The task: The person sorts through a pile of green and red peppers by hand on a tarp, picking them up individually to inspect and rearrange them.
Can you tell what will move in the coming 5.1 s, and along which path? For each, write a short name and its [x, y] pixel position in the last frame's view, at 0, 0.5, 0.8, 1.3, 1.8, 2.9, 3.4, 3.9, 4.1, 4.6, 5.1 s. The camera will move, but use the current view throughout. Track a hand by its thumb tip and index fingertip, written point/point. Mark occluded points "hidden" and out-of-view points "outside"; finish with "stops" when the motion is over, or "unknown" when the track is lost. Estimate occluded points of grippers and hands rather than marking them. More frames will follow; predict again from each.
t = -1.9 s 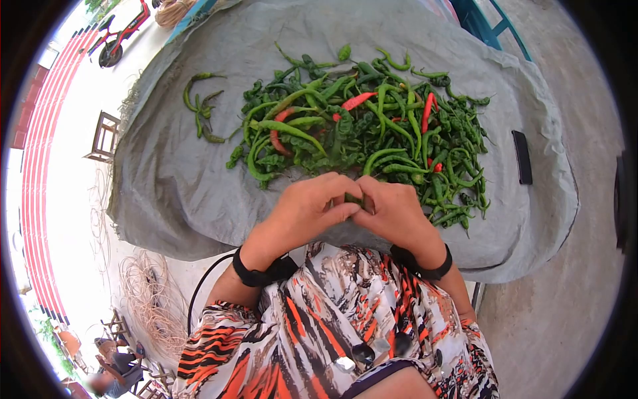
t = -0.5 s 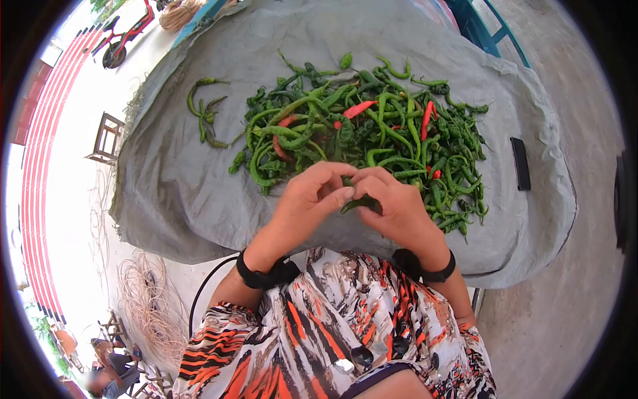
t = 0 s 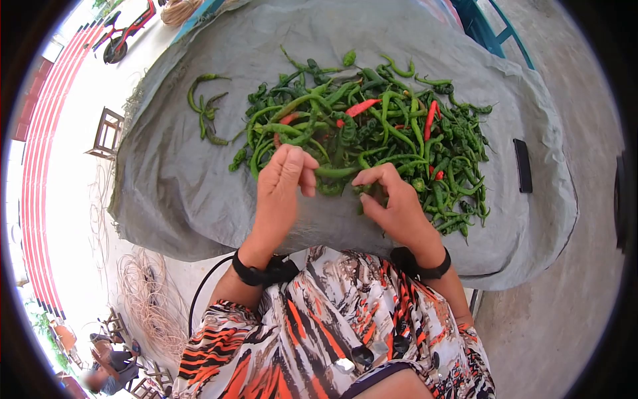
long thick green pepper: [337, 173] [374, 149] [374, 149] [374, 149] [374, 149] [374, 149] [366, 154] [342, 150] stops
handful of green peppers: [367, 190] [404, 183] [388, 178] [368, 187] [405, 188] [405, 190] [425, 179] [416, 172] [404, 178] [394, 177] hidden
left hand: [300, 153]/[315, 166] [350, 189]/[351, 161] [358, 190]/[359, 160] [350, 175]/[354, 174] [363, 189]/[364, 167] [338, 174]/[336, 138] [347, 169]/[346, 152] [322, 160]/[311, 122] [359, 182]/[360, 158] [354, 184]/[352, 188] [347, 184]/[346, 179]
right hand: [367, 198]/[369, 181] [419, 176]/[418, 150] [402, 175]/[402, 153] [369, 189]/[370, 162] [424, 180]/[419, 152] [419, 182]/[411, 160] [444, 171]/[441, 151] [435, 165]/[432, 145] [423, 168]/[415, 150] [417, 166]/[412, 149] [382, 190]/[380, 155]

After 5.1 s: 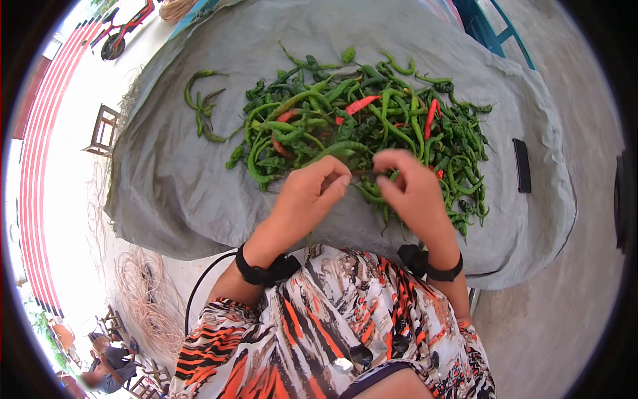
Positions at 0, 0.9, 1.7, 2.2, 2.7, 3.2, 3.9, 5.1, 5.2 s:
curled wrinkled green pepper: hidden [424, 154] [397, 161] [343, 173] [324, 133] [324, 133] [324, 133] hidden hidden
long wavy light green pepper: hidden [392, 169] [379, 185] [376, 178] [366, 132] stops
left hand: [346, 183]/[345, 177] [357, 181]/[359, 168] [355, 178]/[359, 159] [316, 169]/[324, 160] [332, 188]/[339, 166] [351, 183]/[357, 171] [350, 221]/[344, 214] [411, 182]/[413, 167] [409, 191]/[414, 178]
right hand: [382, 189]/[380, 154] [428, 164]/[431, 144] [406, 174]/[409, 153] [390, 179]/[389, 158] [407, 191]/[414, 167] [413, 170]/[414, 161] [398, 219]/[399, 198] [421, 209]/[423, 182] [425, 206]/[428, 180]

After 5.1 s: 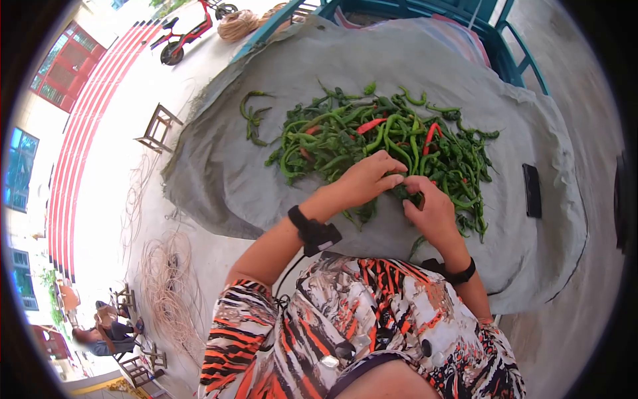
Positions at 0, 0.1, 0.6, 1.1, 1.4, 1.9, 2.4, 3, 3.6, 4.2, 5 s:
small dark green pepper: [401, 192] [406, 190] [350, 106] hidden hidden hidden hidden hidden hidden hidden hidden
short plump green pepper: hidden hidden [409, 190] [413, 179] [379, 146] [372, 148] hidden hidden hidden hidden hidden
small stubby green pepper: hidden hidden hidden hidden hidden [398, 176] [405, 186] [390, 175] [390, 175] hidden hidden
crinkled dark green pepper: hidden hidden hidden hidden hidden hidden hidden hidden [464, 179] [408, 173] [382, 171]
left hand: [398, 181]/[402, 171] [395, 188]/[402, 179] [359, 151]/[360, 133] [402, 189]/[403, 171] [371, 157]/[368, 151] [363, 159]/[360, 146] [391, 193]/[391, 190] [388, 200]/[392, 195] [387, 208]/[390, 202] [400, 177]/[399, 166] [375, 172]/[372, 157]
right hand: [407, 205]/[409, 182] [410, 203]/[412, 180] [412, 199]/[409, 184] [424, 179]/[424, 170] [407, 186]/[409, 170] [402, 185]/[405, 168] [406, 192]/[411, 177] [469, 184]/[474, 168] [461, 185]/[463, 170] [409, 206]/[407, 184] [413, 193]/[412, 176]

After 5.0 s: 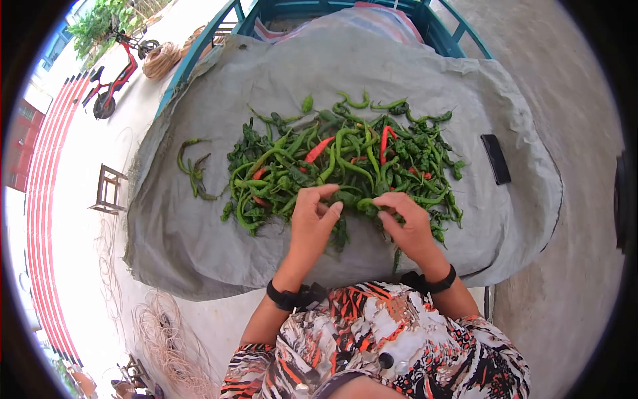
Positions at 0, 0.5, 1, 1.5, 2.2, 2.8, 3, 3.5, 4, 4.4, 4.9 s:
slender curved green pepper: [367, 204] [386, 206] [353, 217] [350, 224] [331, 217] [331, 217] hidden hidden hidden hidden hidden
short dark green pepper: hidden hidden hidden hidden [377, 212] [360, 228] hidden hidden hidden hidden hidden
tapered dark green pepper: hidden hidden hidden hidden hidden hidden [350, 229] [351, 214] hidden hidden hidden
left hand: [338, 204]/[331, 188] [379, 219]/[379, 212] [339, 205]/[344, 194] [334, 209]/[338, 196] [381, 219]/[372, 212] [366, 243]/[363, 221] [344, 239]/[346, 219] [355, 213]/[353, 203] [346, 211]/[355, 192] [362, 210]/[359, 195] [369, 213]/[361, 194]
right hand: [383, 215]/[378, 199] [401, 210]/[398, 198] [423, 199]/[419, 190] [389, 229]/[380, 212] [393, 246]/[388, 241] [397, 206]/[388, 206] [394, 201]/[388, 191] [371, 237]/[368, 231] [388, 222]/[388, 215] [392, 220]/[392, 205] [409, 188]/[410, 175]

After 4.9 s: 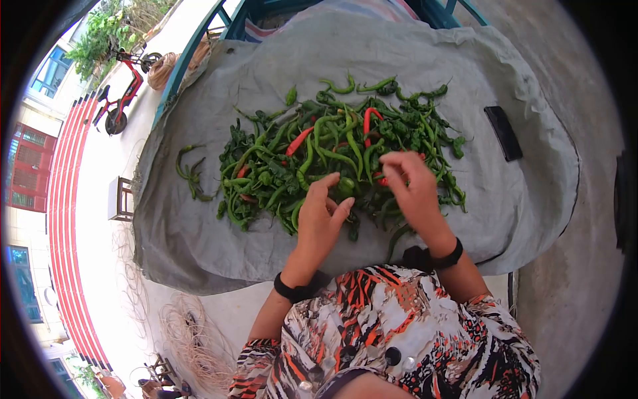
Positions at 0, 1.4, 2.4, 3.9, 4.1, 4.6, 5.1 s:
medium green pepper: hidden hidden [372, 204] [358, 193] hidden hidden hidden
long bent bright green pepper: hidden hidden hidden hidden hidden [403, 139] [389, 188]
left hand: [349, 202]/[338, 182] [333, 199]/[333, 182] [367, 216]/[367, 202] [343, 204]/[341, 195] [347, 211]/[337, 185] [349, 205]/[340, 181] [359, 214]/[361, 207]
right hand: [388, 172]/[389, 157] [369, 204]/[367, 178] [394, 199]/[389, 188] [397, 170]/[393, 155] [386, 159]/[380, 144] [401, 152]/[403, 144] [387, 200]/[388, 190]

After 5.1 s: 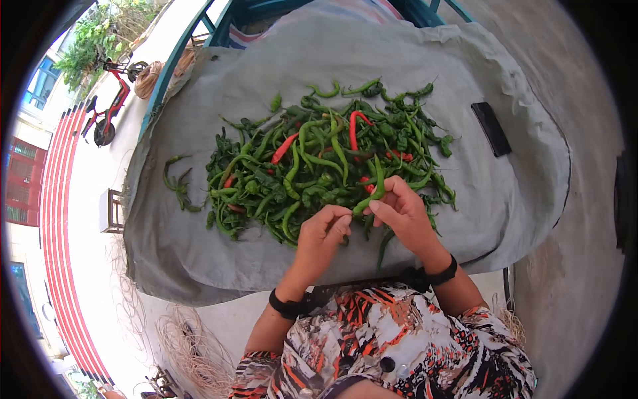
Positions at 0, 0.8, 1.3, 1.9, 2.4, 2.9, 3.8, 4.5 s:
thin green pepper: hidden [383, 175] [350, 219] hidden hidden hidden hidden hidden
left hand: [347, 219]/[349, 212] [346, 206]/[348, 198] [346, 223]/[341, 211] [356, 222]/[341, 206] [351, 222]/[337, 201] [350, 220]/[339, 202] [309, 200]/[311, 197] [289, 162]/[281, 153]
right hand: [375, 204]/[375, 194] [390, 180]/[385, 166] [372, 227]/[367, 216] [370, 179]/[379, 174] [367, 216]/[360, 202] [352, 187]/[347, 168] [331, 193]/[327, 178] [366, 162]/[376, 146]

